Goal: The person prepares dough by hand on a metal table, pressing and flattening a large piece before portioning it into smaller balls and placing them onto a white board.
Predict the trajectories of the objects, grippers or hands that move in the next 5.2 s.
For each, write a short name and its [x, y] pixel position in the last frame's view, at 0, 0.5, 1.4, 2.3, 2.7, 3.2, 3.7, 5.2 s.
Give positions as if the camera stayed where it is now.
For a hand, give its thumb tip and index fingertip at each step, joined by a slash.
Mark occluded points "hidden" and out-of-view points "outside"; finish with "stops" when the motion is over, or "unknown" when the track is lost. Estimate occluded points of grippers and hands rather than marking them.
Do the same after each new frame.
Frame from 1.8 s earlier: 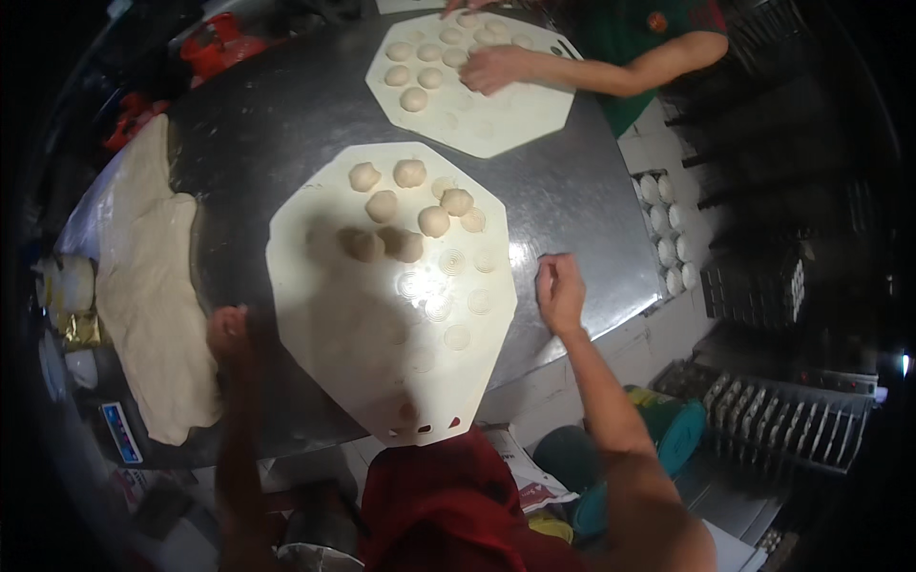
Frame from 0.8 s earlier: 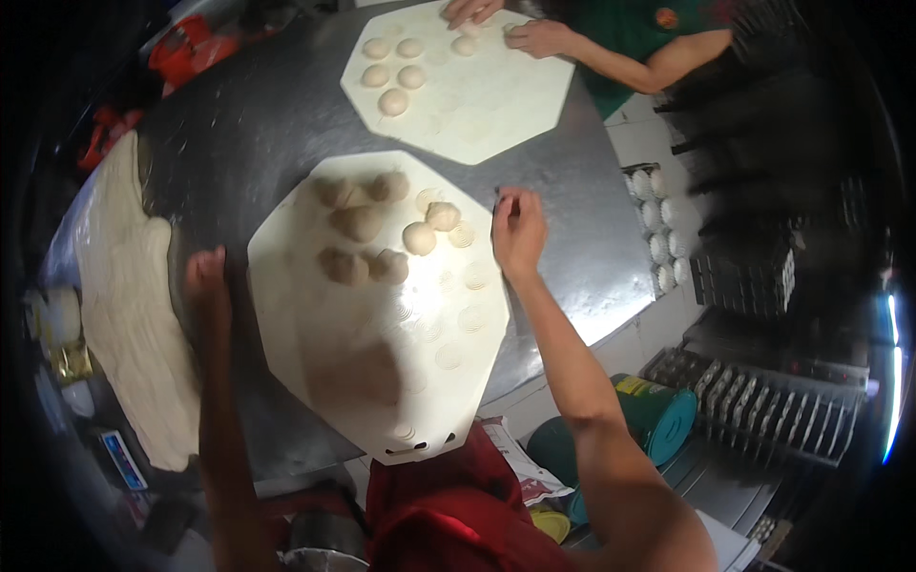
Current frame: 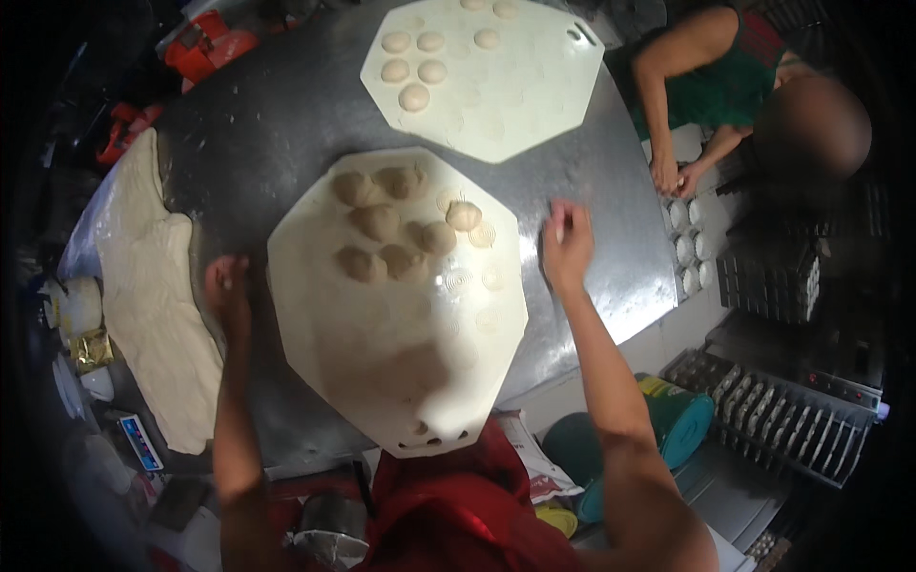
dough ball: [226, 280] [208, 264] [233, 304] [253, 313] [248, 319] [257, 325] [324, 384] [665, 319]
dough ball: [565, 225] [599, 225] [562, 264] [562, 280] [556, 270] [568, 273] [580, 339] [682, 278]
left hand: [232, 253]/[226, 261] [225, 247]/[217, 249] [246, 305]/[234, 282] [244, 260]/[224, 232] [233, 313]/[244, 289] [255, 332]/[249, 305] [325, 383]/[323, 367] [666, 330]/[667, 317]
right hand: [567, 210]/[565, 201] [582, 213]/[580, 207] [557, 268]/[562, 249] [553, 229]/[595, 200] [594, 242]/[584, 222] [557, 278]/[564, 250] [579, 338]/[588, 332] [684, 279]/[684, 269]

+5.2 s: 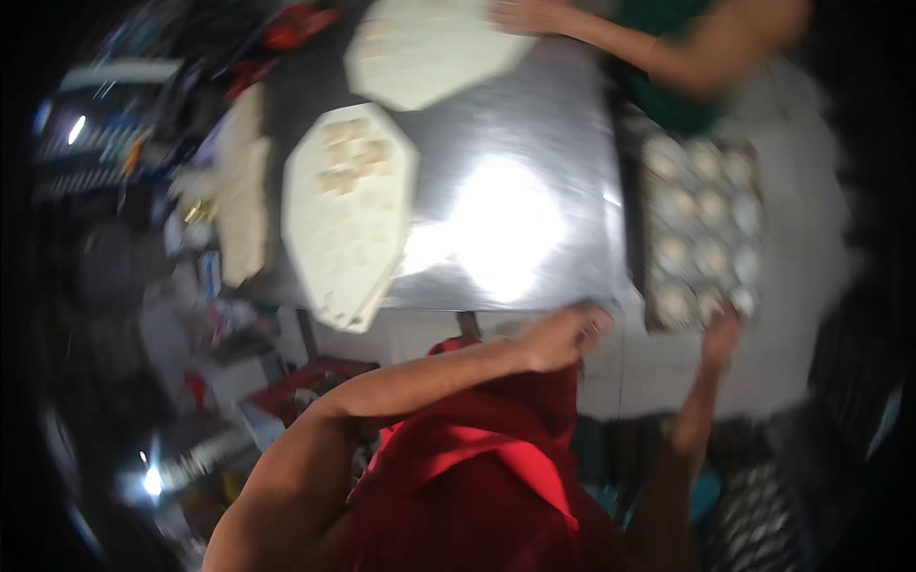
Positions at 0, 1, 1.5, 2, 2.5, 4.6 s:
white octagonal board: [348, 212] [348, 212] [348, 212] [348, 212] [343, 227] [320, 254]
white octagonal board: [437, 47] [437, 47] [437, 47] [437, 47] [437, 47] [424, 322]
left hand: [584, 339]/[599, 325] [338, 203]/[331, 178] [336, 183]/[322, 152] [297, 132]/[331, 122] [320, 160]/[327, 143] [295, 318]/[303, 301]
right hand: [715, 309]/[721, 296] [373, 258]/[382, 248] [365, 174]/[395, 132] [470, 82]/[445, 85] [471, 125]/[453, 129] [420, 264]/[443, 240]

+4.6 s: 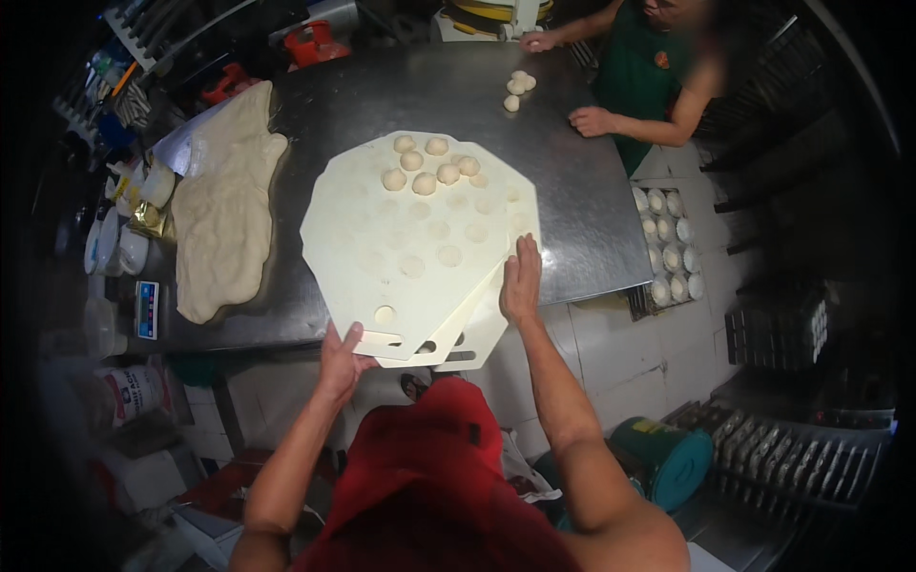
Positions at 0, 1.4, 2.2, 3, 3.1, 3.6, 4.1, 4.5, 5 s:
white octagonal board: [415, 240] [429, 227] stops
dough scraper: hidden [136, 299] [136, 299] [172, 295] [178, 298] [260, 314] [188, 249] stops
strip of dough: hidden hidden hidden hidden [209, 312] [207, 313] [202, 336] [268, 289] [299, 295]
left hand: [359, 324]/[356, 307] [215, 278]/[196, 257] [231, 280]/[218, 258] [203, 306]/[202, 306] [202, 308]/[202, 309] [206, 334]/[185, 310] [216, 325]/[221, 318] [266, 301]/[269, 286] [300, 302]/[294, 271]
right hand: [512, 262]/[529, 242] [219, 246]/[219, 232] [139, 302]/[133, 279] [178, 290]/[161, 282] [183, 291]/[164, 285] [266, 309]/[247, 285] [182, 312]/[191, 305] [271, 293]/[284, 289] [296, 284]/[306, 253]

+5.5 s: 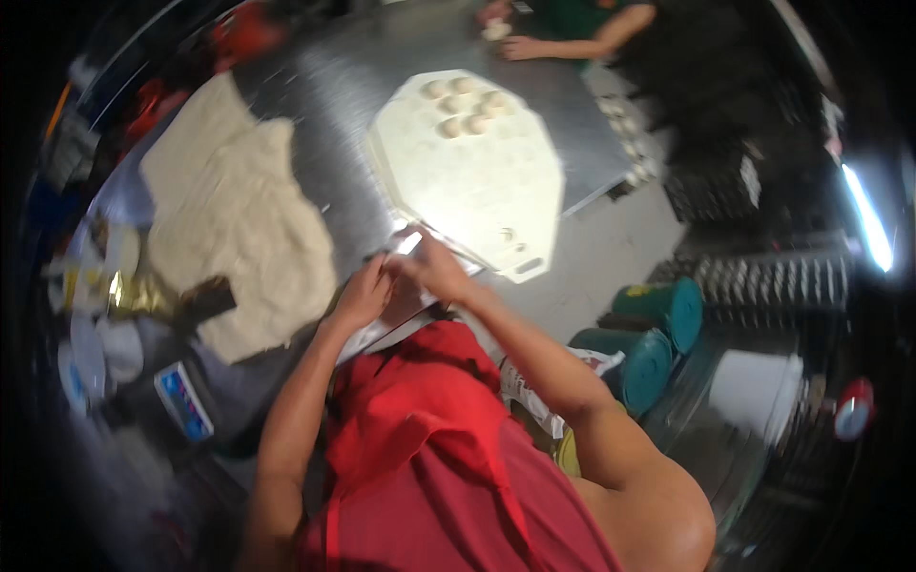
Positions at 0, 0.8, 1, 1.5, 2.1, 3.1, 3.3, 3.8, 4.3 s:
strip of dough: [394, 265] [386, 210] [372, 207] [358, 230] [356, 226] [385, 206] [392, 196] [412, 192] [381, 231]
dough ball: hidden [404, 181] [384, 181] [432, 120] [414, 114] stops
dough ball: hidden hidden hidden hidden hidden hidden hidden [424, 155] [404, 126]
left hand: [395, 272]/[394, 257] [396, 210]/[385, 212] [387, 211]/[377, 206] [356, 226]/[351, 198] [359, 225]/[350, 203] [388, 203]/[375, 177] [392, 194]/[380, 167] [419, 202]/[412, 208] [381, 230]/[371, 208]
right hand: [406, 257]/[406, 237] [382, 181]/[396, 187] [366, 192]/[373, 197] [423, 131]/[427, 118] [364, 209]/[357, 195] [434, 126]/[435, 111] [409, 159]/[409, 148] [400, 165]/[411, 170] [400, 130]/[403, 120]

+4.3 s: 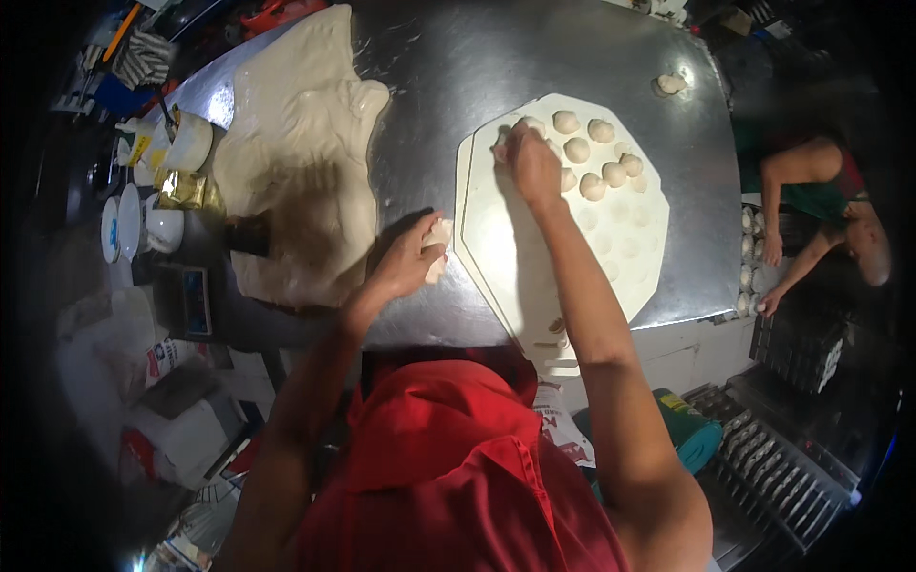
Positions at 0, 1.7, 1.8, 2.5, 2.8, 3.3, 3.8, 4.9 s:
dough ball: hidden [449, 255] [455, 259] [532, 192] [522, 191] stops
small crumpled packet: hidden hidden hidden hidden hidden hidden [197, 213] [368, 273]
left hand: [437, 248]/[438, 217] [431, 273]/[422, 273] [437, 273]/[426, 274] [350, 258]/[348, 250] [331, 228]/[333, 222] unknown
right hand: [502, 148]/[511, 135] [427, 251]/[448, 254] [427, 251]/[451, 257] [522, 194]/[529, 181] [458, 219]/[460, 205] [340, 313]/[357, 307] [204, 238]/[183, 193] [380, 284]/[372, 265]

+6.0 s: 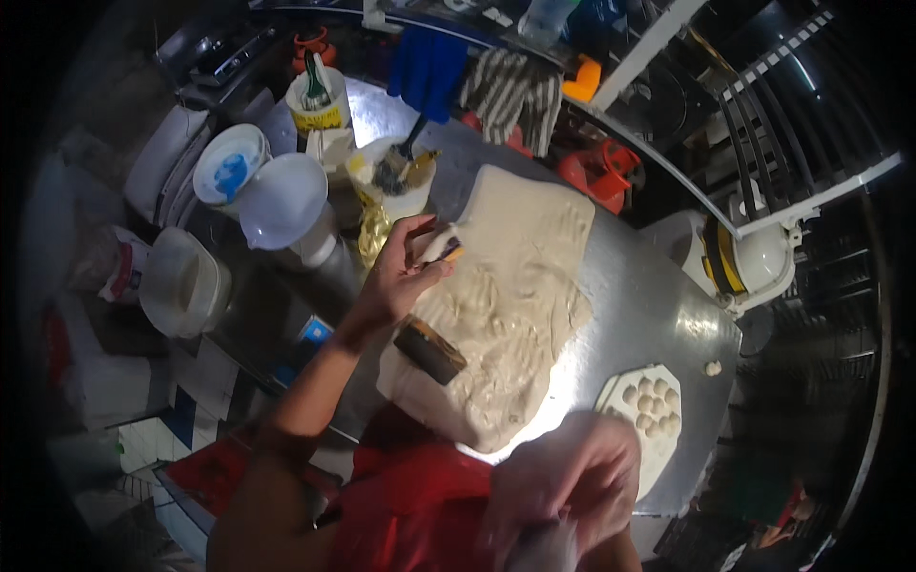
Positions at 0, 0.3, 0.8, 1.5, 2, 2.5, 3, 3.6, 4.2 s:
dough scraper: [429, 350] [429, 350] [429, 350] [429, 350] [429, 350] [429, 350] [429, 350] [429, 350] [405, 346]
small crumpled packet: [441, 247] [493, 111] [545, 44] hidden hidden hidden hidden hidden hidden
left hand: [444, 268]/[433, 226] [493, 139]/[470, 92] [540, 54]/[530, 39] [516, 396]/[521, 389] [528, 520]/[521, 499] [564, 527]/[554, 507] [456, 453]/[444, 433] [410, 405]/[406, 395] [411, 392]/[387, 376]
right hand: [572, 540]/[539, 497] [602, 540]/[547, 522] [528, 437]/[521, 422] [490, 498]/[478, 494] [547, 520]/[537, 513] [577, 501]/[561, 503] [541, 455]/[537, 446] [493, 103]/[497, 96] [422, 359]/[419, 330]

